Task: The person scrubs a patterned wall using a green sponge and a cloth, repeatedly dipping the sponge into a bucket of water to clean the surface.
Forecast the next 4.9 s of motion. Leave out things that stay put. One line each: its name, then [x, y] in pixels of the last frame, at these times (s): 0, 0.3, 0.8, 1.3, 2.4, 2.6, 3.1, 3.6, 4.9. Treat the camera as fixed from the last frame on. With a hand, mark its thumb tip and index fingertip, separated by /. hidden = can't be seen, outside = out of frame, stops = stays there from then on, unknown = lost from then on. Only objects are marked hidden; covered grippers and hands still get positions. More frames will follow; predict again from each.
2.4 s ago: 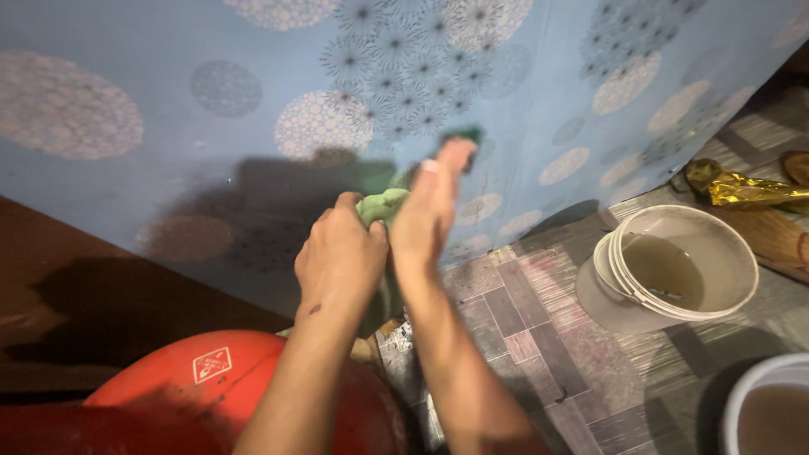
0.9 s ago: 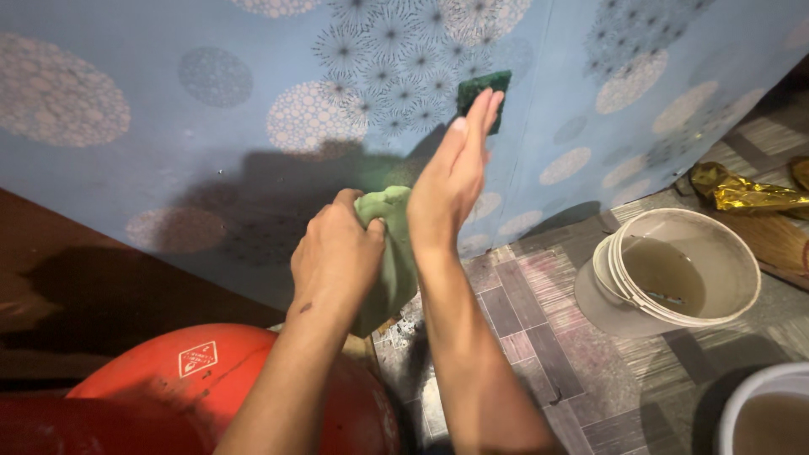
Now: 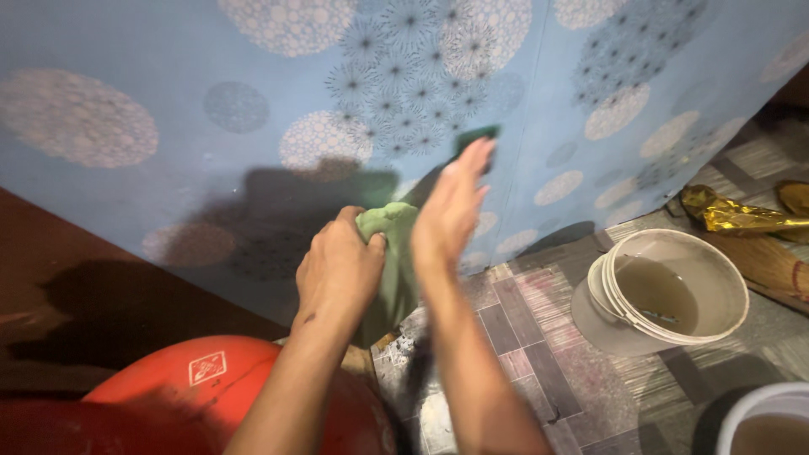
dark green scouring sponge: [475, 144] [475, 142] [444, 178] [460, 182] [466, 132] [446, 168] [463, 156] [417, 207] [355, 175]
light green cloth: [388, 265] [389, 264] [374, 282] [378, 273] [380, 273] [378, 276] [404, 266] [415, 286] [471, 239]
left hand: [379, 237]/[360, 217] [379, 236]/[358, 213] [369, 247]/[353, 232] [373, 242]/[353, 231] [373, 240]/[353, 219] [376, 242]/[353, 220] [405, 265]/[385, 205] [415, 261]/[414, 225] [359, 180]/[353, 187]
right hand: [456, 165]/[486, 135] [469, 153]/[500, 124] [421, 191]/[446, 159] [431, 192]/[458, 165] [428, 188]/[455, 154] [430, 173]/[454, 135] [466, 171]/[476, 154] [472, 234]/[436, 219] [478, 254]/[471, 218]

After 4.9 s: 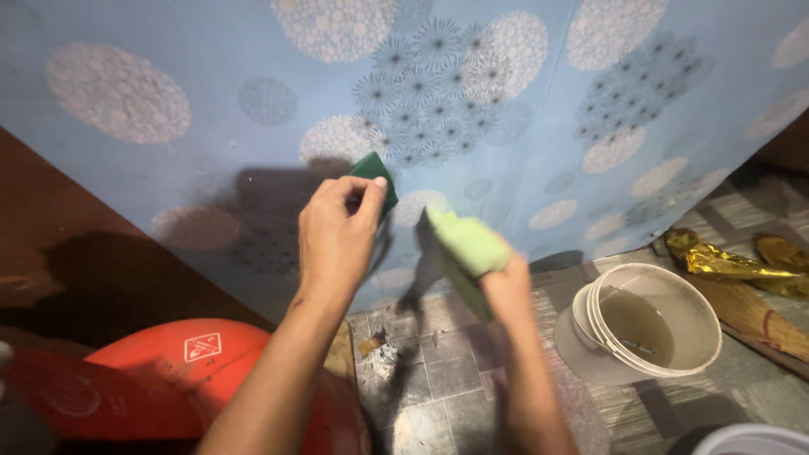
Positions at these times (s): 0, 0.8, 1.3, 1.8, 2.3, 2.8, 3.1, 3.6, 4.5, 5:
dark green scouring sponge: [374, 179] [439, 218] [488, 223] [525, 205] [511, 217] [518, 207] [509, 208] [515, 205] [513, 201] [510, 216]
light green cloth: [470, 255] [449, 294] [463, 306] [441, 302] [431, 302] [411, 292] stops
left hand: [378, 184]/[370, 191] [462, 279]/[457, 244] [475, 278]/[469, 255] [459, 278]/[453, 255] [454, 277]/[443, 247] [422, 274]/[385, 177] stops
right hand: [475, 270]/[472, 235] [472, 252]/[449, 237] [481, 239]/[486, 222] [533, 194]/[541, 196] [526, 196]/[531, 202] [523, 202]/[529, 208] [511, 199]/[524, 202] [509, 198]/[519, 203] [519, 197]/[523, 203] [513, 205]/[517, 212]

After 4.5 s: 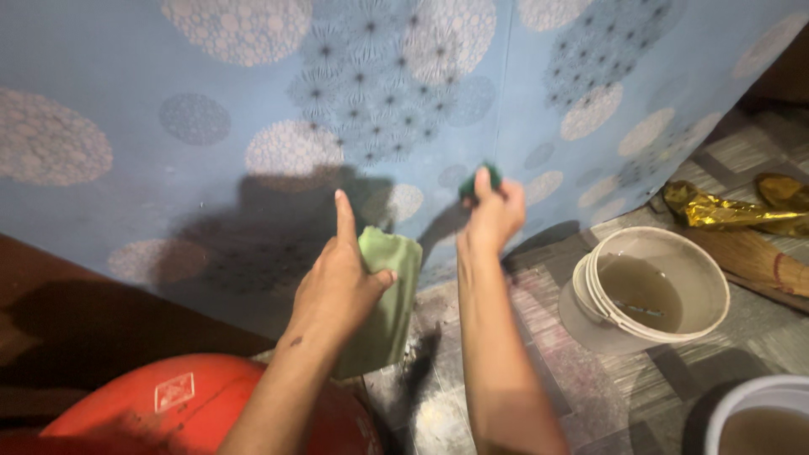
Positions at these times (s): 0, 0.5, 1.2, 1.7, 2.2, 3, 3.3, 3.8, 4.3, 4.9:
dark green scouring sponge: [480, 183] [481, 198] [472, 226] [488, 175] [469, 163] [431, 139] [419, 250] [416, 207] [416, 197] [364, 232]
light green cloth: [383, 303] [384, 303] [378, 290] [375, 277] [376, 277] [372, 293] [369, 298] [371, 298] [372, 305] [373, 318]
left hand: [393, 278]/[332, 190] [393, 280]/[334, 191] [380, 284]/[327, 196] [378, 270]/[327, 201] [367, 277]/[328, 209] [360, 279]/[326, 201] [356, 288]/[324, 205] [365, 262]/[323, 210] [359, 287]/[325, 217] [370, 315]/[333, 232]
right hand: [485, 178]/[490, 183] [482, 187]/[488, 193] [468, 215]/[481, 215] [485, 166]/[498, 162] [451, 57]/[473, 71] [450, 146]/[445, 142] [427, 229]/[421, 229] [423, 218]/[423, 215] [427, 211]/[426, 209] [377, 215]/[371, 209]

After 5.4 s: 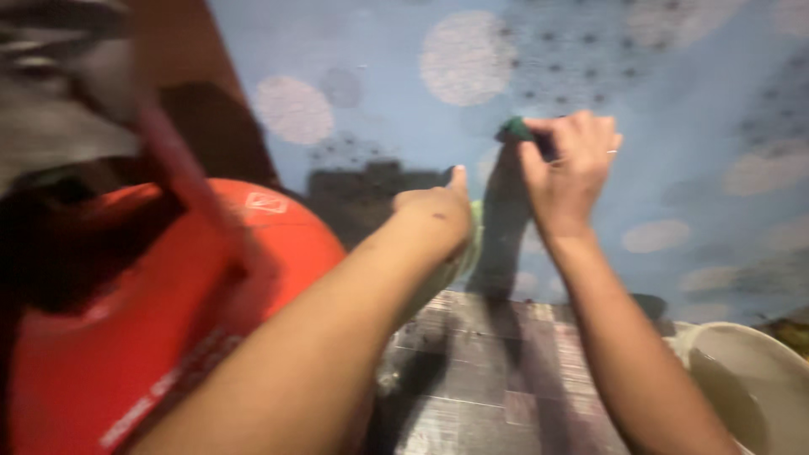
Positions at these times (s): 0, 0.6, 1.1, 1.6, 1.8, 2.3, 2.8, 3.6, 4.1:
dark green scouring sponge: [520, 133] [488, 142] [530, 127] [583, 126] [496, 159] [559, 153] [603, 149] [552, 186] [590, 173]
light green cloth: [465, 250] [446, 259] [441, 262] [432, 269] [430, 274] [430, 277] [428, 275] [425, 279] [433, 280]
left hand: [452, 259]/[452, 168] [448, 257]/[433, 168] [442, 252]/[429, 185] [438, 263]/[428, 180] [442, 264]/[428, 180] [444, 268]/[433, 182] [445, 267]/[432, 180] [444, 272]/[430, 186] [452, 275]/[435, 192]
right hand: [511, 148]/[516, 138] [505, 151]/[502, 139] [544, 130]/[553, 131] [588, 125]/[601, 129] [522, 168]/[519, 162] [573, 151]/[580, 163] [620, 150]/[633, 166] [574, 183]/[572, 187] [585, 184]/[592, 188]

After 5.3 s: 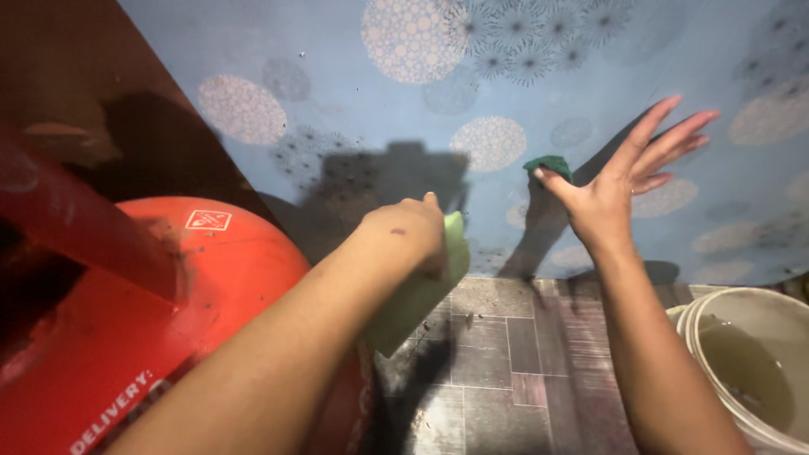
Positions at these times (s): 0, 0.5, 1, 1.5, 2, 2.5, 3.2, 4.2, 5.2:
dark green scouring sponge: [547, 171] [539, 138] [527, 146] [517, 169] [509, 133] [536, 173] [597, 173] [584, 202] outside
light green cloth: [422, 286] [422, 289] [418, 287] [414, 288] [412, 289] [410, 289] [411, 292] [413, 287] [495, 353]
left hand: [434, 281]/[420, 196] [436, 284]/[422, 197] [431, 283]/[419, 194] [433, 280]/[415, 199] [427, 281]/[409, 208] [432, 281]/[410, 206] [438, 281]/[420, 203] [445, 278]/[432, 198] [517, 350]/[516, 271]
right hand: [537, 178]/[669, 118] [519, 144]/[655, 114] [513, 140]/[649, 118] [508, 178]/[641, 131] [499, 139]/[648, 100] [521, 168]/[646, 133] [594, 156]/[716, 157] [576, 206]/[595, 202] outside

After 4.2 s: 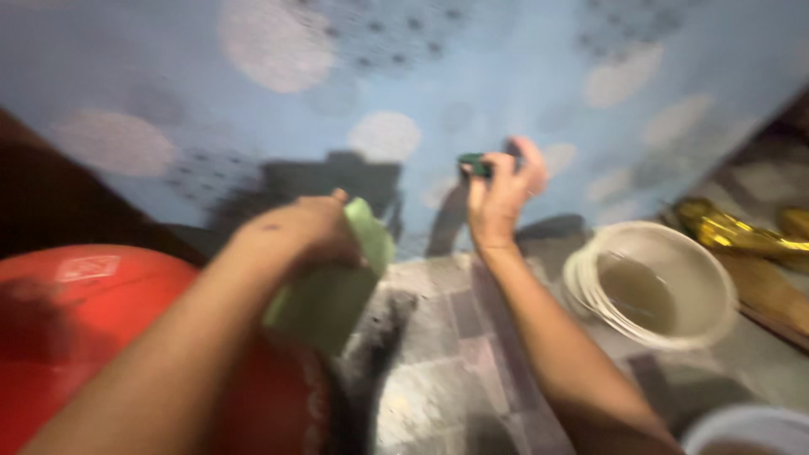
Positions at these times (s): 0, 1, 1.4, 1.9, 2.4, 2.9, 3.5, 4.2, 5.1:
dark green scouring sponge: [480, 166] outside outside outside outside outside outside outside hidden
light green cloth: [334, 281] [421, 324] [442, 340] [519, 372] [530, 380] [520, 373] [531, 383] [451, 344] [336, 290]
left hand: [361, 265]/[337, 190] [438, 316]/[428, 243] [466, 327]/[453, 253] [555, 365]/[528, 281] [563, 371]/[543, 285] [559, 367]/[531, 287] [564, 376]/[542, 288] [481, 337]/[466, 267] [345, 270]/[329, 253]
right hand: [474, 171]/[489, 164] outside outside outside outside outside outside outside outside

